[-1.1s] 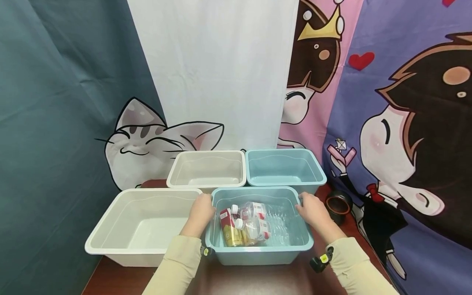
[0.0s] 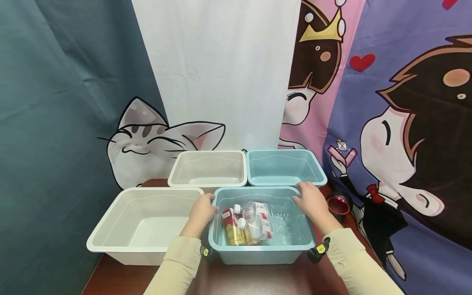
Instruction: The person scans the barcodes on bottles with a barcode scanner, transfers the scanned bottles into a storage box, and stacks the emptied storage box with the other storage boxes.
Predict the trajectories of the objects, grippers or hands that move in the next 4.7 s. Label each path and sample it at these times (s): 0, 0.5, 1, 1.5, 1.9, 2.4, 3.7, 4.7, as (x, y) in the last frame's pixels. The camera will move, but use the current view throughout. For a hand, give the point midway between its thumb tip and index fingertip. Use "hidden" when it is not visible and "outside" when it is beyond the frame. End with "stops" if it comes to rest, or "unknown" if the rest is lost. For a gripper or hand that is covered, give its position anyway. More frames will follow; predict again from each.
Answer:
clear water bottle with white cap and red-white label: (263, 213) (263, 213) (263, 213) (263, 212) (263, 214) (263, 214) (256, 203) (255, 198)
left hand: (215, 203) (215, 203) (215, 203) (215, 204) (214, 203) (215, 204) (223, 197) (244, 189)
right hand: (295, 194) (274, 199) (267, 207) (267, 212) (268, 216) (269, 218) (262, 209) (257, 206)

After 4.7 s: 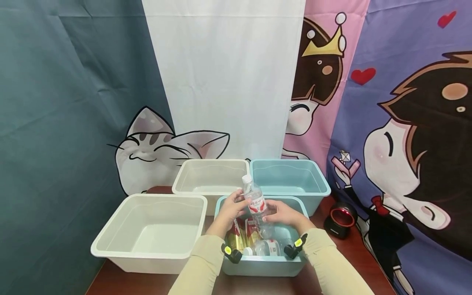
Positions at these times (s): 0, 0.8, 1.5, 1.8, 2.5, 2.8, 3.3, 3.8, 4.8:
left hand: (247, 196) (252, 200) (253, 201) (255, 201) (256, 201) (256, 202) (257, 206) stops
right hand: (259, 214) (259, 212) (262, 200) (261, 202) (261, 202) (263, 199) (266, 195) stops

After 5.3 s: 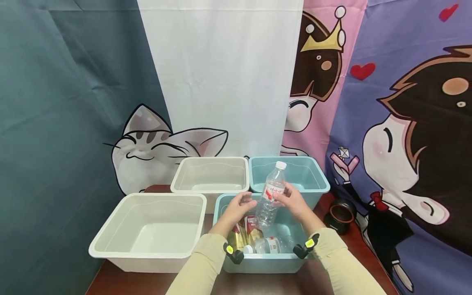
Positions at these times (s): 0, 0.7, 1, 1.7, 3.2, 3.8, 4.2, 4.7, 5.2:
clear water bottle with white cap and red-white label: (271, 196) (297, 191) (308, 192) (330, 195) (344, 218) (345, 227) (341, 226) stops
left hand: (254, 199) (242, 195) (234, 193) (220, 202) (217, 213) stops
right hand: (273, 190) (299, 183) (311, 183) (334, 189) (348, 211) (342, 220) (340, 224) stops

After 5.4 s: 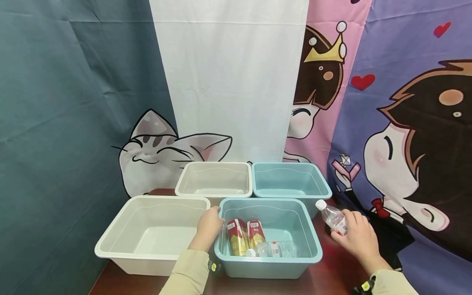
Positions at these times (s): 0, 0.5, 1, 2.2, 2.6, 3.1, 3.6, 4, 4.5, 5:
clear water bottle with white cap and red-white label: (341, 225) (335, 210) (325, 198) (298, 184) (283, 181) (271, 179) (262, 179) (252, 180) (244, 174) (247, 166)
right hand: (340, 223) (335, 210) (324, 198) (297, 183) (281, 180) (269, 179) (260, 178) (252, 179) (242, 173) (245, 163)

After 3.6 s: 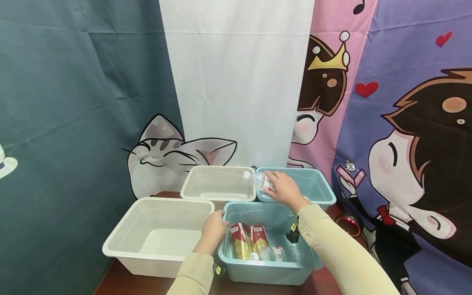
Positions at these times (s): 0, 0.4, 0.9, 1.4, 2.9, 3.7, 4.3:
clear water bottle with white cap and red-white label: (265, 183) (256, 184) (248, 177) (252, 169) (245, 181) (238, 184) (233, 187)
right hand: (264, 182) (256, 182) (246, 177) (249, 167) (253, 181) (241, 181) (240, 183)

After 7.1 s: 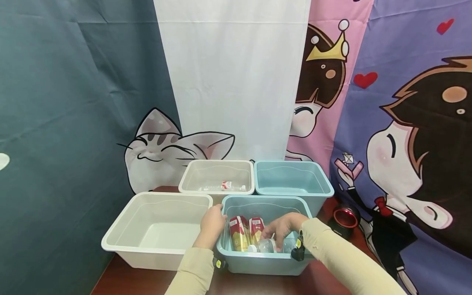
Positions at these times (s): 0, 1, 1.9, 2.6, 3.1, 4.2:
clear water bottle with white cap and red-white label: (274, 245) (274, 236) (269, 215) (268, 207) (267, 204) (265, 201)
right hand: (270, 249) (266, 231) (264, 204) (265, 196) stops

